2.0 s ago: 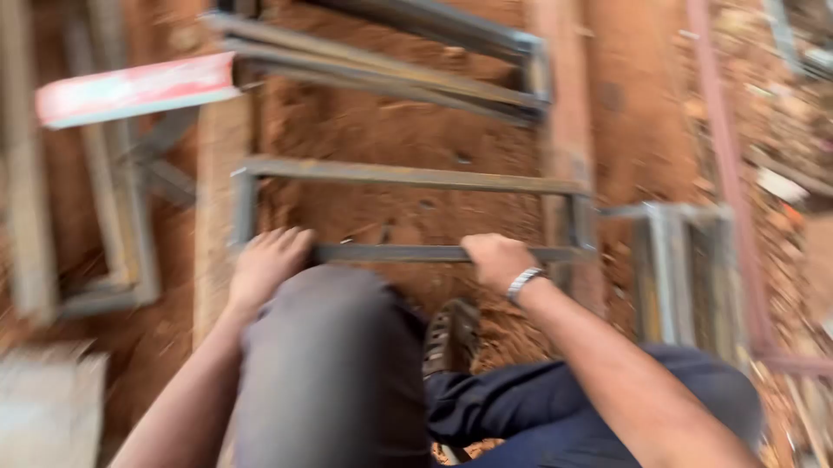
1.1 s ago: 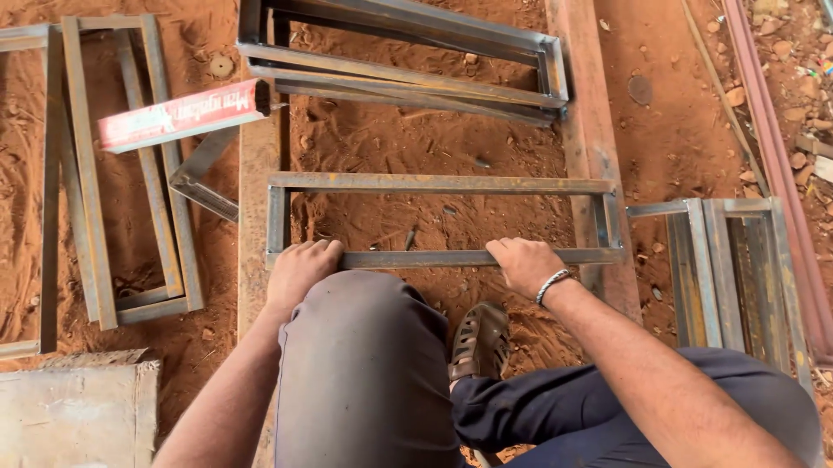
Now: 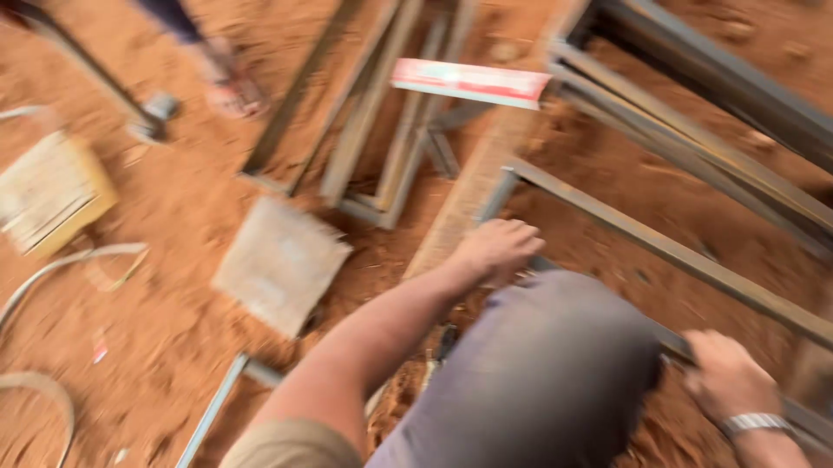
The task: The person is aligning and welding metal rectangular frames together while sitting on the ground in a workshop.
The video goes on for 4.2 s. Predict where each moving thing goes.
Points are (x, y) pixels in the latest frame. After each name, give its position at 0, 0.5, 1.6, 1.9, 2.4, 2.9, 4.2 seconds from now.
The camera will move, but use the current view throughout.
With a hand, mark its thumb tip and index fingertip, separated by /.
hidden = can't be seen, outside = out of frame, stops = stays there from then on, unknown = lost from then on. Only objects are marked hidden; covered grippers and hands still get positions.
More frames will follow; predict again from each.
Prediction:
rectangular angle-iron frame: (677, 296) (567, 187) (297, 302) (539, 243) (680, 306) (668, 302) (669, 300)
left hand: (521, 270)/(531, 251) (401, 332)/(393, 316) (288, 462)/(274, 449) (405, 311)/(386, 295) (546, 271)/(566, 257) (532, 274)/(547, 254) (534, 279)/(546, 248)
right hand: (695, 370)/(686, 339) (642, 232)/(616, 214) (644, 293)/(645, 250) (686, 325)/(689, 272) (759, 414)/(754, 404) (746, 406)/(746, 395) (756, 409)/(750, 395)

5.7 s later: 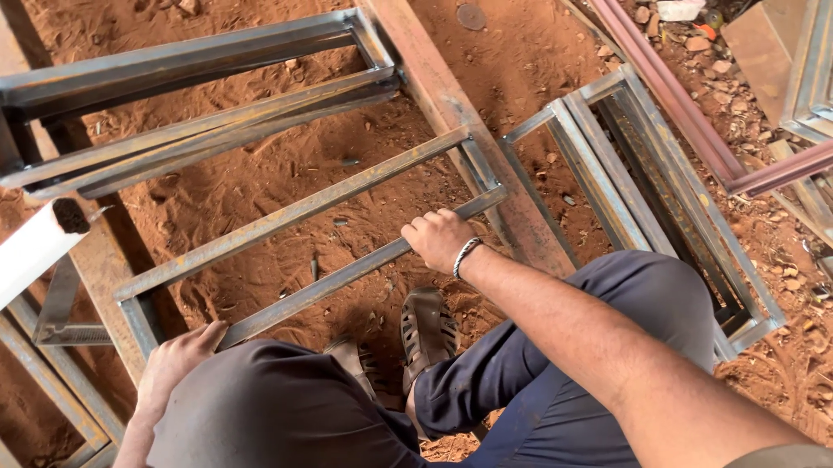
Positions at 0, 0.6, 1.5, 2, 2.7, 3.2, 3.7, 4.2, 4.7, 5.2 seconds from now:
rectangular angle-iron frame: (316, 247) (319, 245) (330, 233) (315, 237) (368, 183) (312, 234) (326, 243) (329, 248) (340, 237) (339, 239)
left hand: (229, 355)/(225, 323) (213, 347)/(212, 324) (225, 321)/(214, 288) (216, 305)/(205, 271) unknown
right hand: (421, 239)/(417, 235) (418, 242)/(412, 239) (412, 241)/(407, 224) (386, 189)/(377, 191) (411, 109)/(486, 44) (412, 214)/(379, 232) (397, 254)/(396, 272) (406, 248)/(404, 267) (412, 240)/(419, 260) (412, 244)/(411, 262)

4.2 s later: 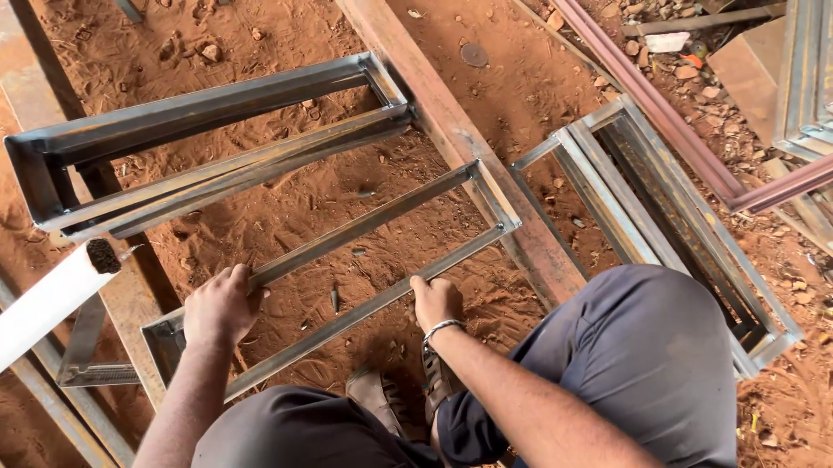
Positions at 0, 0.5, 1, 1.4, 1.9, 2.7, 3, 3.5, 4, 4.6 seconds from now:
left hand: (273, 292)/(247, 288) (263, 284)/(247, 276) (267, 281)/(245, 281) (250, 290)/(232, 275) (243, 296)/(227, 284) (174, 326)/(132, 319) (178, 393)/(170, 402) (184, 394)/(173, 391) (180, 392)/(160, 390) (248, 390)/(238, 360)
right hand: (415, 277)/(413, 296) (420, 269)/(428, 288) (420, 273)/(420, 290) (404, 277)/(419, 297) (382, 306)/(382, 298) (393, 294)/(392, 291) stops

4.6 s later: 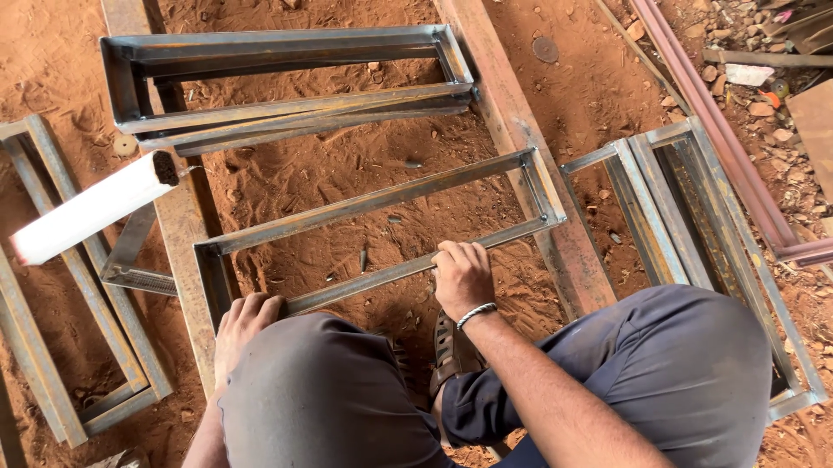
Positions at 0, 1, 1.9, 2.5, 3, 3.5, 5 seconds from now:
rectangular angle-iron frame: (384, 239) (388, 237) (387, 235) (355, 245) (353, 253) outside (362, 250)
left hand: (284, 326)/(279, 295) (278, 321)/(270, 310) (283, 317)/(270, 309) (298, 330)/(304, 320) (320, 312)/(333, 314) outside (309, 308)/(329, 312)
right hand: (435, 267)/(437, 261) (437, 267)/(422, 254) (435, 265)/(426, 249) (410, 219)/(401, 193) unknown

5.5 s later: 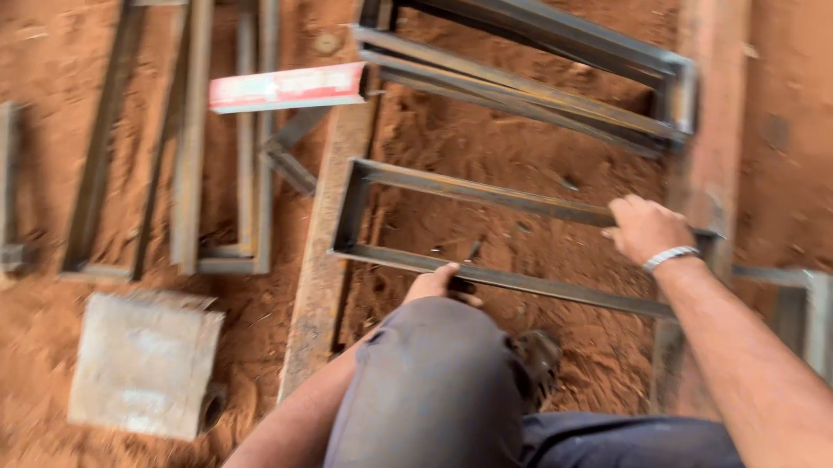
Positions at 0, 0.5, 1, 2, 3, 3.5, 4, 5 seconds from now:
left hand: (456, 267)/(472, 287) (451, 289)/(448, 299) (438, 282)/(446, 250) (441, 279)/(439, 257) (440, 285)/(445, 252) (415, 252)/(405, 226) (381, 224)/(349, 235) (390, 220)/(360, 229)
right hand: (604, 234)/(618, 217) (627, 237)/(641, 222) (567, 299)/(569, 296) (565, 296)/(570, 295) (562, 294)/(567, 292) (562, 297)/(568, 293) (724, 250)/(724, 254) (708, 288)/(748, 291)

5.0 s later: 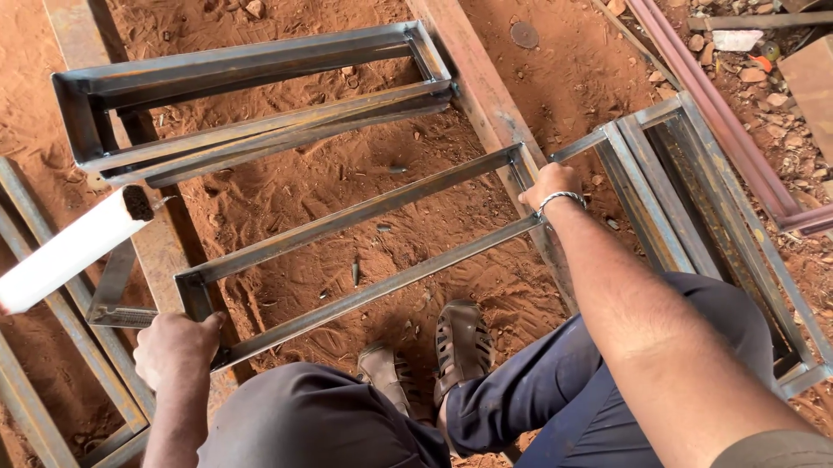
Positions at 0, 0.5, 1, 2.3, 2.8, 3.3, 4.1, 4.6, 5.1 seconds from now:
rectangular angle-iron frame: (364, 252) (365, 255) (359, 260) (369, 251) (354, 243) (342, 249) (363, 242) (357, 257) (356, 257)
left hand: (223, 320)/(197, 348) (218, 308)/(198, 332) (216, 294)/(200, 268) (197, 297)/(157, 277) (203, 371)/(171, 355) (208, 361)/(191, 347) (222, 355)/(201, 343) (206, 318)/(189, 339) (195, 321)/(188, 331)
right hand: (518, 199)/(545, 184) (514, 198)/(537, 188) (483, 176)/(476, 158) (447, 197)/(442, 169) (421, 258)/(416, 255) (425, 252)/(426, 250) (441, 232)/(440, 225) (516, 194)/(537, 183) (513, 192)/(533, 183)

